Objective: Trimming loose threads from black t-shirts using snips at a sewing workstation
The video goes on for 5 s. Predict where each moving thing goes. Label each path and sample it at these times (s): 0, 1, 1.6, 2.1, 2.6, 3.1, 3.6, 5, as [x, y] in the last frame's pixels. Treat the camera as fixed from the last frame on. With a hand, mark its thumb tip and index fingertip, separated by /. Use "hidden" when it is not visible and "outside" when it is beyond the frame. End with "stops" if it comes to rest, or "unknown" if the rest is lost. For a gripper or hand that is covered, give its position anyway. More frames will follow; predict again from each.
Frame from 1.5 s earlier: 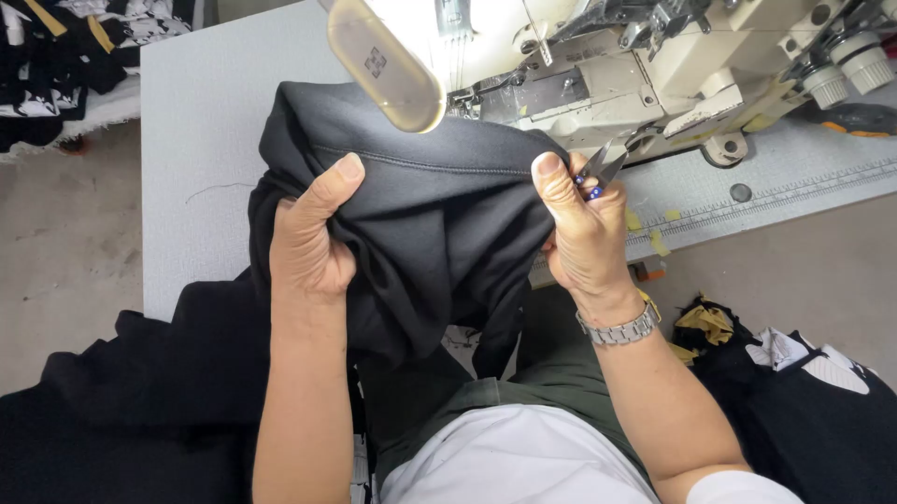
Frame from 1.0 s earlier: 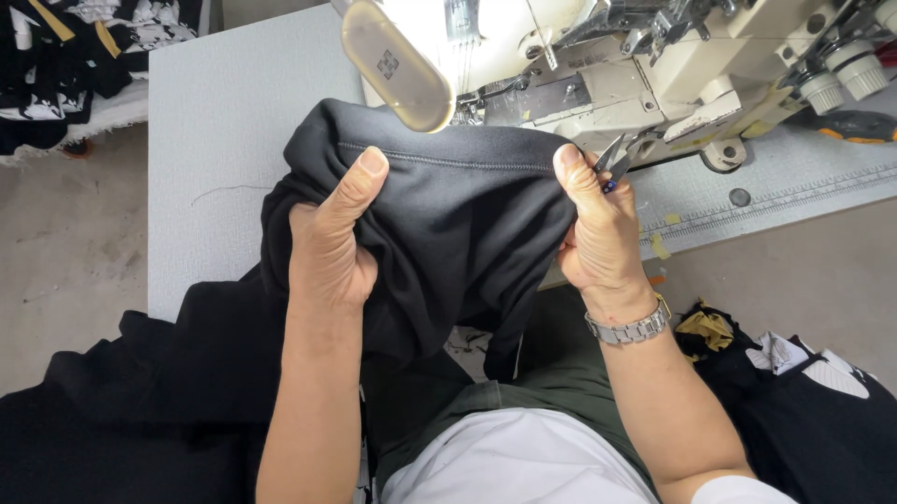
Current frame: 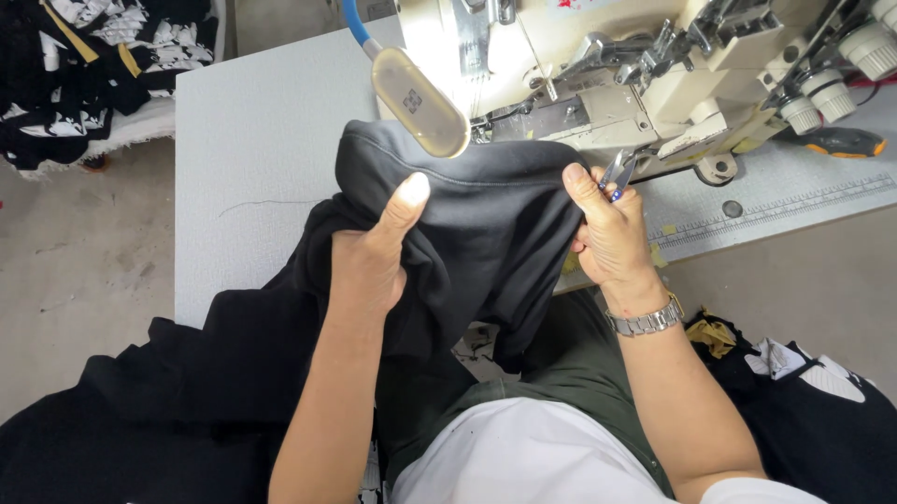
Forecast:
black t-shirt with white print: [428, 245] [436, 260] [444, 273] [321, 253] [387, 285] [381, 292] [381, 273] [378, 277]
blue-handled thread snips: [617, 179] [578, 244] [619, 237] [527, 225] [601, 218] [569, 216] [590, 204] [583, 170]
left hand: [440, 195]/[413, 166] [382, 169]/[402, 157] [472, 235]/[466, 197] [173, 194]/[142, 178] [444, 216]/[450, 193] [433, 195]/[452, 176] [471, 176]/[465, 170] [482, 182]/[468, 177]
right hand: [570, 165]/[580, 202] [539, 236]/[536, 235] [563, 222]/[579, 191] [473, 238]/[471, 231] [551, 215]/[543, 196] [512, 213]/[513, 208] [539, 192]/[539, 197] [500, 179]/[547, 200]

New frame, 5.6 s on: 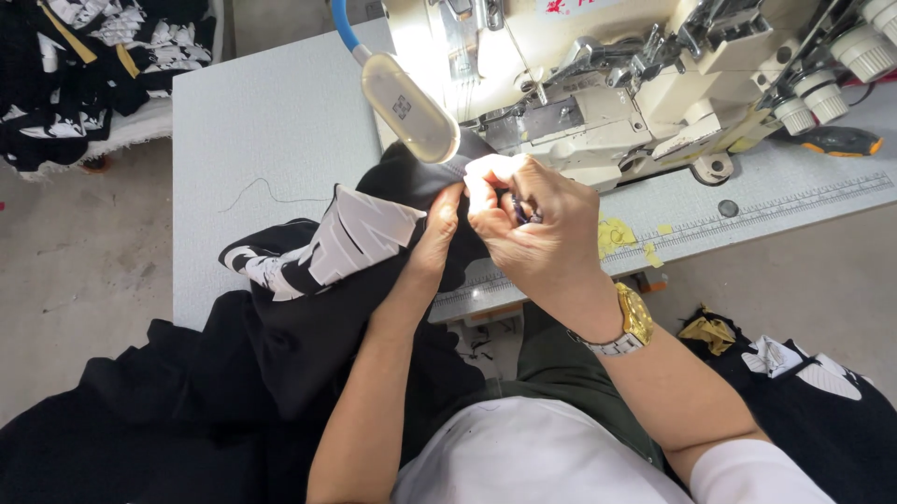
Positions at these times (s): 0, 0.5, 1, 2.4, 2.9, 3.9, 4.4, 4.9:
black t-shirt with white print: [364, 287] [367, 280] [362, 279] [361, 268] [363, 265] [374, 267] stops
blue-handled thread snips: [520, 207] [573, 172] [485, 193] [505, 182] [490, 190] [501, 181] [512, 186] [549, 163]
left hand: [460, 200]/[459, 172] [460, 191]/[465, 189] [452, 179]/[465, 187] [457, 164]/[467, 139] [454, 159]/[467, 151] [453, 161]/[463, 150] [452, 156]/[469, 138] [449, 157]/[449, 144]
right hand: [490, 185]/[493, 184] [517, 169]/[530, 178] [465, 188]/[466, 187] [484, 180]/[482, 189] [474, 193]/[470, 171] [483, 171]/[477, 189] [470, 185]/[484, 163] [498, 169]/[510, 190]

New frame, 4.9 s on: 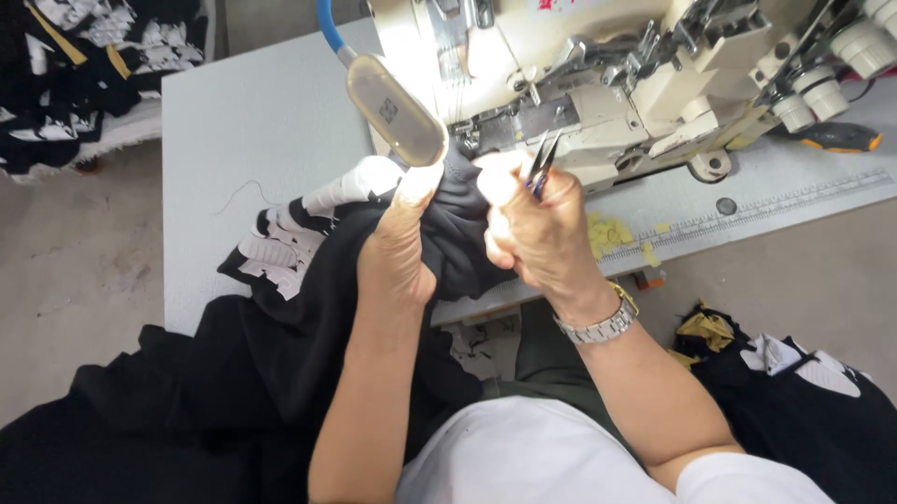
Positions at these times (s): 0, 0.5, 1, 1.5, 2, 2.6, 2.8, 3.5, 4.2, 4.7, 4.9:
black t-shirt with white print: [357, 280] [353, 278] [351, 275] [351, 276] [361, 276] [360, 272] [360, 271] [364, 278] [390, 278] [401, 278] [404, 295]
blue-handled thread snips: [540, 168] [541, 143] [524, 151] [486, 198] [513, 186] [528, 179] [520, 178] [537, 159] [503, 247] [500, 266] [489, 285]
left hand: [438, 161]/[440, 146] [450, 187]/[441, 167] [435, 165]/[428, 153] [436, 152]/[422, 150] [440, 173]/[435, 154] [431, 165]/[417, 148] [445, 165]/[429, 158] [440, 195]/[441, 179] [409, 374]/[402, 387] [333, 300]/[258, 330] [413, 236]/[432, 211]
right hand: [488, 174]/[500, 196] [484, 156]/[491, 173] [458, 154]/[470, 171] [448, 178]/[456, 176] [461, 191]/[476, 202] [465, 158]/[473, 177] [454, 165]/[463, 190] [458, 182]/[480, 188] [479, 222]/[478, 222] [471, 232]/[460, 224] [462, 246]/[451, 243]

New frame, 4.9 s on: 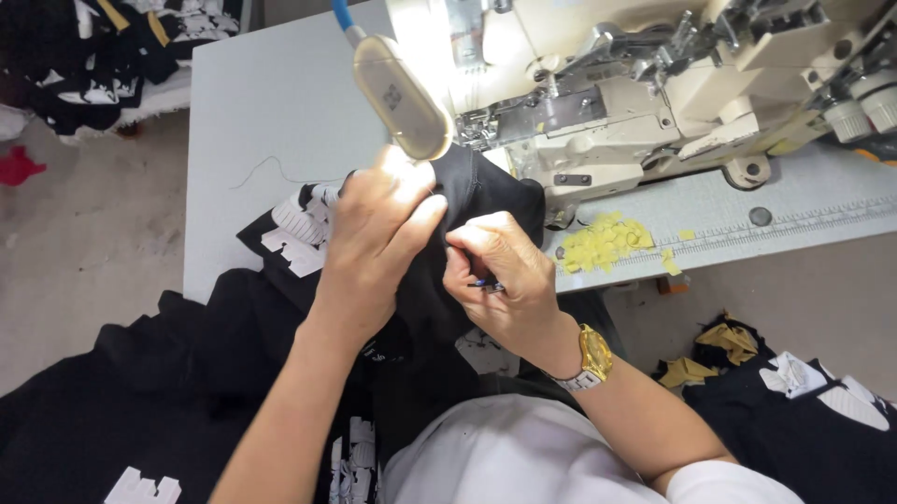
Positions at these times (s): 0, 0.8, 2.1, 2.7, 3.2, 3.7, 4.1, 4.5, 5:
black t-shirt with white print: [399, 287] [424, 267] [416, 282] [421, 282] stops
blue-handled thread snips: [486, 283] [461, 307] [471, 203] [478, 203] [483, 202] [488, 201] [492, 209] [501, 219] [487, 214]
left hand: [412, 227]/[435, 202] [432, 205]/[456, 187] [429, 186]/[429, 195] [449, 192]/[443, 198] [454, 202]/[443, 205] [457, 201]/[444, 199] [463, 197]/[449, 199] [456, 214]/[442, 213] [454, 188]/[447, 192]
right hand: [462, 240]/[450, 237] [434, 285]/[457, 238] [454, 209]/[445, 201] [461, 205]/[452, 206] [465, 209]/[459, 215] [469, 206]/[466, 225] [474, 206]/[469, 220] [476, 201]/[474, 227] [465, 203]/[453, 208]

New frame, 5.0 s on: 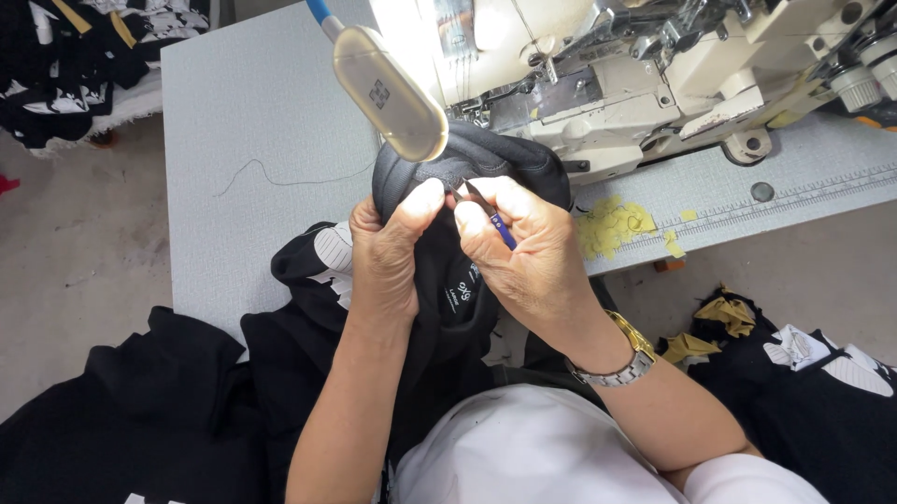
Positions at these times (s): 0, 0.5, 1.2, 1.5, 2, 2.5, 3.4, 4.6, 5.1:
blue-handled thread snips: [489, 214] [490, 210] [484, 206] [481, 205] [501, 183] [515, 178] [530, 177] [522, 159] [478, 224]
left hand: [452, 188]/[445, 192] [456, 189]/[449, 197] [459, 200]/[453, 213] [454, 202]/[448, 222] [444, 203]/[439, 205] [440, 202]/[414, 223] [447, 203]/[432, 223] [436, 201]/[414, 210] [445, 192]/[393, 227]
right hand: [465, 203]/[452, 209] [469, 203]/[454, 207] [472, 204]/[474, 235] [462, 205]/[462, 235] [497, 180]/[487, 205] [476, 190]/[482, 201] [481, 192]/[498, 211] [464, 195]/[496, 210] [492, 200]/[484, 217]

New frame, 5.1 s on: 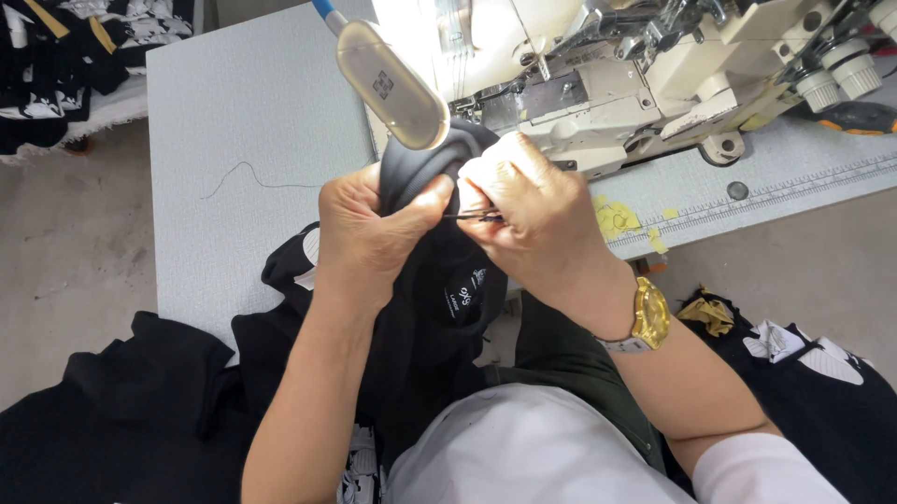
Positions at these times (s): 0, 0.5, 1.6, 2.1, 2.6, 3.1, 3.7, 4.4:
black t-shirt with white print: [418, 294] [416, 301] [397, 297] [397, 291] [396, 289] [390, 280] [385, 286] [381, 284]
blue-handled thread snips: [479, 214] [537, 165] [457, 309] [577, 203] [542, 169] [551, 209] [555, 145] [530, 184]
left hand: [447, 184]/[397, 218] [430, 184]/[401, 202] [369, 194]/[370, 207] [435, 210]/[417, 176] [448, 189]/[435, 172] [448, 172]/[418, 147] [456, 179]/[434, 143] [460, 182]/[440, 153]
right hand: [492, 192]/[486, 207] [502, 191]/[501, 201] [459, 233]/[413, 222] [511, 179]/[506, 164] [482, 167]/[501, 182] [508, 161]/[519, 172] [473, 174]/[506, 188] [498, 193]/[518, 185]

